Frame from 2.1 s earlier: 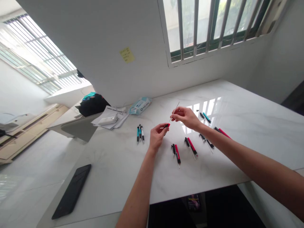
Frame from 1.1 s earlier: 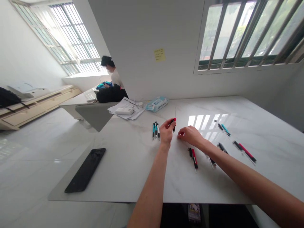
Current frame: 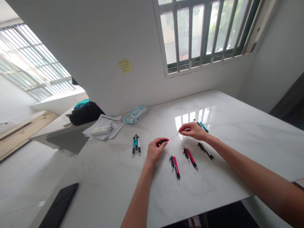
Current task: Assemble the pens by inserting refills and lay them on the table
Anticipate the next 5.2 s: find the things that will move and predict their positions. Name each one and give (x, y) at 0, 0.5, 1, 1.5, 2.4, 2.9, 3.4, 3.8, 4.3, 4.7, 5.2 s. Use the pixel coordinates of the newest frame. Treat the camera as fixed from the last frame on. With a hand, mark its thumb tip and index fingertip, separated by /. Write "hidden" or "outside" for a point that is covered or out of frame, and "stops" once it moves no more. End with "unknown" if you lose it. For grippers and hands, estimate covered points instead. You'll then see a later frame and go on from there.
red and black pen: (163, 141) (164, 141) (165, 141) (168, 142) (163, 138) (164, 140) (167, 141) (171, 140) stops
black pen grip section: hidden hidden hidden hidden (182, 125) (181, 127) (178, 134) (177, 137) stops
left hand: (167, 142)/(168, 140) (167, 142)/(168, 141) (169, 142)/(170, 141) (175, 143)/(174, 140) (167, 139)/(166, 137) (168, 140)/(167, 138) (171, 142)/(170, 140) stops
right hand: (181, 133)/(179, 133) (180, 135)/(177, 131) (179, 137)/(176, 133) (173, 142)/(174, 140) (181, 127)/(179, 123) (181, 130)/(178, 125) (178, 136)/(175, 133) (177, 139)/(175, 138) (178, 141)/(175, 137) (177, 139)/(177, 138) (179, 140)/(176, 141)

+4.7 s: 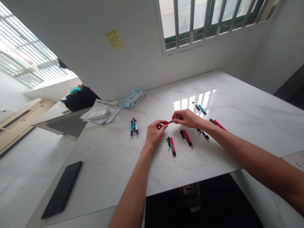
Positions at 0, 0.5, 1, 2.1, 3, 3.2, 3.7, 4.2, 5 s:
red and black pen: (167, 124) (167, 124) (167, 123) (168, 123) (167, 123) (167, 123) (168, 122) (162, 128) (161, 123)
black pen grip section: (172, 121) (172, 121) (171, 121) (172, 120) (170, 121) (170, 121) (170, 121) (167, 126) (169, 124)
left hand: (168, 125)/(169, 123) (168, 125)/(169, 124) (167, 125)/(169, 124) (169, 124)/(169, 124) (169, 123)/(168, 123) (169, 123)/(168, 123) (168, 123)/(167, 123) (154, 116)/(158, 116) (142, 118)/(146, 119)
right hand: (172, 121)/(172, 120) (174, 122)/(171, 123) (173, 120)/(174, 122) (173, 121)/(172, 120) (172, 120)/(174, 122) (172, 121)/(172, 121) (170, 120)/(175, 124) (168, 125)/(169, 126) (172, 126)/(169, 124)

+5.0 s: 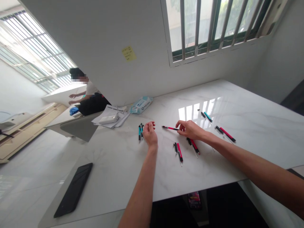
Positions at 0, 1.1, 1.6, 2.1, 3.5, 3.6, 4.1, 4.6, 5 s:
red and black pen: (171, 128) (135, 132) (145, 130) stops
black pen grip section: (203, 115) (203, 115) (203, 115) hidden (172, 124) (171, 125) (171, 125) (172, 124) (174, 125)
small pen tip: (199, 110) (199, 110) (199, 110) (199, 110) hidden hidden (199, 110) (182, 116) (177, 123)
left hand: (151, 123)/(155, 123) (146, 125)/(151, 124) (151, 123)/(155, 124) (152, 123)/(156, 124) (174, 127)/(172, 126) (173, 127)/(172, 126) (173, 127)/(171, 126) (173, 127)/(173, 125) (176, 128)/(176, 126)
right hand: (179, 132)/(176, 129) (173, 122)/(170, 120) (204, 113)/(200, 110) unknown

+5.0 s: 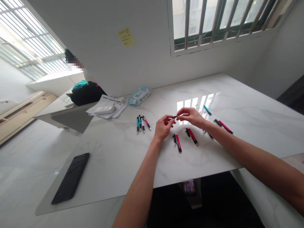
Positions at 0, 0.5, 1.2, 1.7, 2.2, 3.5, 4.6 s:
right hand: (177, 118)/(178, 116) (178, 115)/(178, 114) (178, 118)/(178, 115) (178, 119)/(177, 117) (178, 119)/(177, 119) (178, 119)/(177, 118) (178, 119)/(180, 122)

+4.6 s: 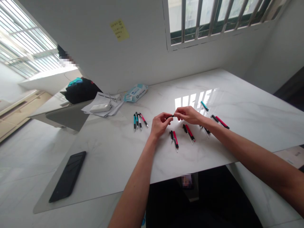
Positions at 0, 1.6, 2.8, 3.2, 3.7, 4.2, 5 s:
teal pen barrel: (205, 106) (205, 106) (168, 115) (165, 114) (171, 116) stops
black pen grip section: (171, 115) (163, 111) (164, 111) hidden hidden hidden hidden
left hand: (174, 118)/(172, 117) (168, 114)/(168, 112) (170, 114)/(170, 112) (168, 114)/(167, 112) (173, 118)/(173, 116) stops
right hand: (175, 115)/(176, 118) (208, 111)/(199, 99) (194, 108)/(193, 105) (193, 105)/(192, 108) (175, 111)/(174, 112) (175, 113)/(175, 115) (181, 109)/(185, 112)

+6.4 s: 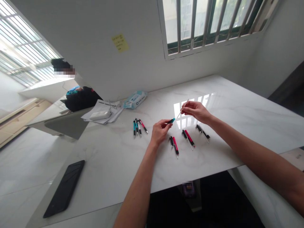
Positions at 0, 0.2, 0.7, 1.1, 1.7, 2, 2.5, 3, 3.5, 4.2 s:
teal pen barrel: (171, 122) (172, 122) (170, 120) (168, 120) (169, 119) (167, 119) (164, 119) (166, 122) (168, 123) (169, 122)
thin pen refill: (182, 110) (181, 110) (173, 111) (171, 109) (171, 110) (170, 109) (167, 109) (172, 116) (176, 117) (175, 117)
left hand: (173, 124)/(173, 122) (174, 124)/(173, 122) (172, 122)/(172, 120) (171, 121)/(170, 118) (171, 121)/(170, 119) (170, 120)/(169, 119) (167, 120)/(165, 118) (169, 123)/(168, 122) (170, 124)/(169, 123) (171, 124)/(171, 122)
right hand: (183, 109)/(183, 108) (181, 111)/(181, 110) (187, 111)/(184, 109) (195, 110)/(193, 110) (192, 111)/(190, 110) (195, 107)/(194, 104) (176, 112)/(175, 112) (183, 114)/(183, 115) (182, 115)/(181, 111) (178, 117)/(178, 113)

